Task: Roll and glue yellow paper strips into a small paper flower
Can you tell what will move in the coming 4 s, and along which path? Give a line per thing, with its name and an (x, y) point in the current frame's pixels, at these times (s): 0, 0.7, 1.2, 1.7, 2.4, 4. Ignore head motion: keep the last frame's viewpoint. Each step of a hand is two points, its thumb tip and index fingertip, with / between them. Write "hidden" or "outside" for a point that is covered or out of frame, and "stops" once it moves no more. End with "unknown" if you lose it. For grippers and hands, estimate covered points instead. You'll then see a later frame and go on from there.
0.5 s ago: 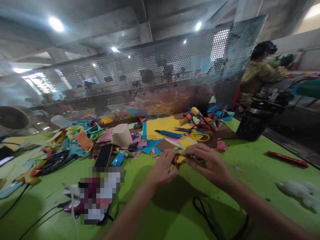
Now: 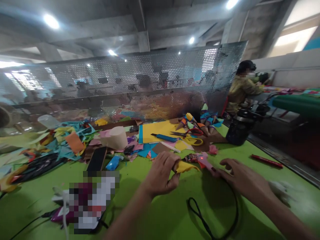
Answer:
pink hot glue gun: (205, 163) (206, 160) (223, 160) (215, 165) (210, 169) (213, 165)
right hand: (217, 167)/(220, 166) (206, 166)/(204, 159) (217, 167)/(204, 157) (208, 171)/(202, 164) (213, 171)/(215, 174) (211, 171)/(212, 171)

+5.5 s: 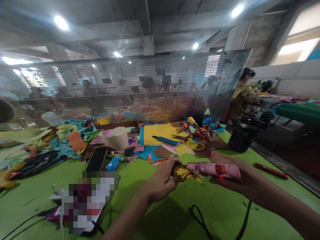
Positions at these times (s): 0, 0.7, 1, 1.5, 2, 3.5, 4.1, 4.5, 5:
yellow paper flower on brown cone: (183, 173) (184, 174) (182, 173) (182, 173) (183, 173) (184, 174) (183, 172) (183, 168) (182, 165)
pink hot glue gun: (216, 170) (212, 169) (215, 169) (223, 164) (213, 173) (221, 176) stops
left hand: (182, 174)/(183, 169) (182, 173)/(183, 169) (179, 175)/(182, 168) (179, 174)/(181, 168) (177, 178)/(181, 171) (184, 178)/(183, 174) (181, 174)/(182, 173) (180, 170)/(182, 168) (181, 167)/(184, 165)
right hand: (212, 177)/(214, 178) (207, 177)/(213, 176) (210, 177)/(211, 174) (213, 172)/(203, 162) (215, 178)/(225, 185) (196, 171)/(193, 174) (193, 170)/(189, 169) (188, 170)/(185, 159) (188, 172)/(187, 160)

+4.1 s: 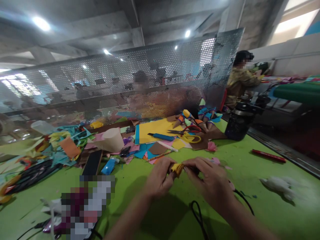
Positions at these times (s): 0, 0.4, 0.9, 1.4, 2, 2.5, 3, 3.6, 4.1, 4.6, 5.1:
yellow paper flower on brown cone: (177, 169) (177, 164) (176, 162) (174, 159) (172, 157) (171, 157) (171, 157) stops
left hand: (175, 171)/(177, 170) (174, 167)/(177, 164) (175, 164)/(178, 161) (174, 164)/(175, 158) (172, 160)/(173, 158) (170, 160)/(172, 158) (171, 161)/(172, 159) (171, 161)/(171, 160) (171, 160)/(171, 159) (172, 160)/(171, 158) (169, 160)/(170, 159)
right hand: (187, 166)/(183, 166) (182, 166)/(179, 156) (183, 168)/(182, 156) (182, 172)/(173, 166) (183, 172)/(175, 164) (183, 173)/(174, 165) (182, 175)/(171, 166) (183, 174)/(172, 165) (184, 173)/(174, 163) (183, 172)/(174, 163) (186, 171)/(177, 162)

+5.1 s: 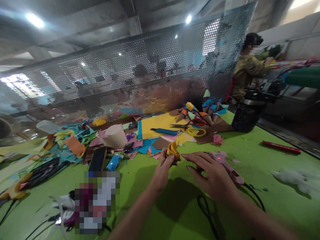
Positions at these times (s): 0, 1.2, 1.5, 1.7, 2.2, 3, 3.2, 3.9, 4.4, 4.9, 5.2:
yellow paper flower on brown cone: (173, 152) (176, 153) (181, 155) (182, 156) (176, 153) (179, 154) (179, 155) (181, 158) (175, 153) (177, 155) (178, 155)
left hand: (173, 154)/(175, 154) (177, 157)/(178, 153) (182, 159)/(182, 158) (183, 160)/(183, 158) (176, 156)/(177, 153) (179, 158)/(179, 156) (179, 159)/(178, 155) (179, 162)/(180, 157) (175, 157)/(176, 153) (175, 160)/(176, 154) (179, 161)/(177, 154)
right hand: (191, 166)/(182, 156) (189, 165)/(179, 159) (188, 161)/(182, 159) (188, 160)/(183, 161) (190, 162)/(181, 159) (188, 162)/(183, 162) (187, 162)/(184, 162) (186, 162)/(186, 166) (186, 164)/(183, 164) (186, 167)/(181, 165) (187, 169)/(181, 167)

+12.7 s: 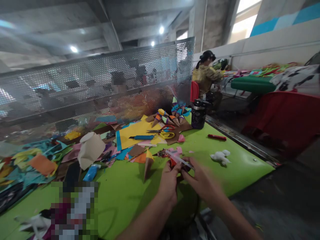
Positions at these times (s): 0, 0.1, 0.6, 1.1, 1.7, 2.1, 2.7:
pink hot glue gun: (174, 158) (172, 156) (175, 149) (176, 149) (177, 154) stops
translucent glue stick: hidden (187, 159) (200, 154) (203, 156) (199, 163) stops
left hand: (184, 161)/(179, 159) (181, 158)/(178, 157) (179, 156)/(178, 155) (180, 158)/(180, 157) (180, 165)/(180, 162) (180, 167)/(180, 164) (180, 168)/(181, 165)

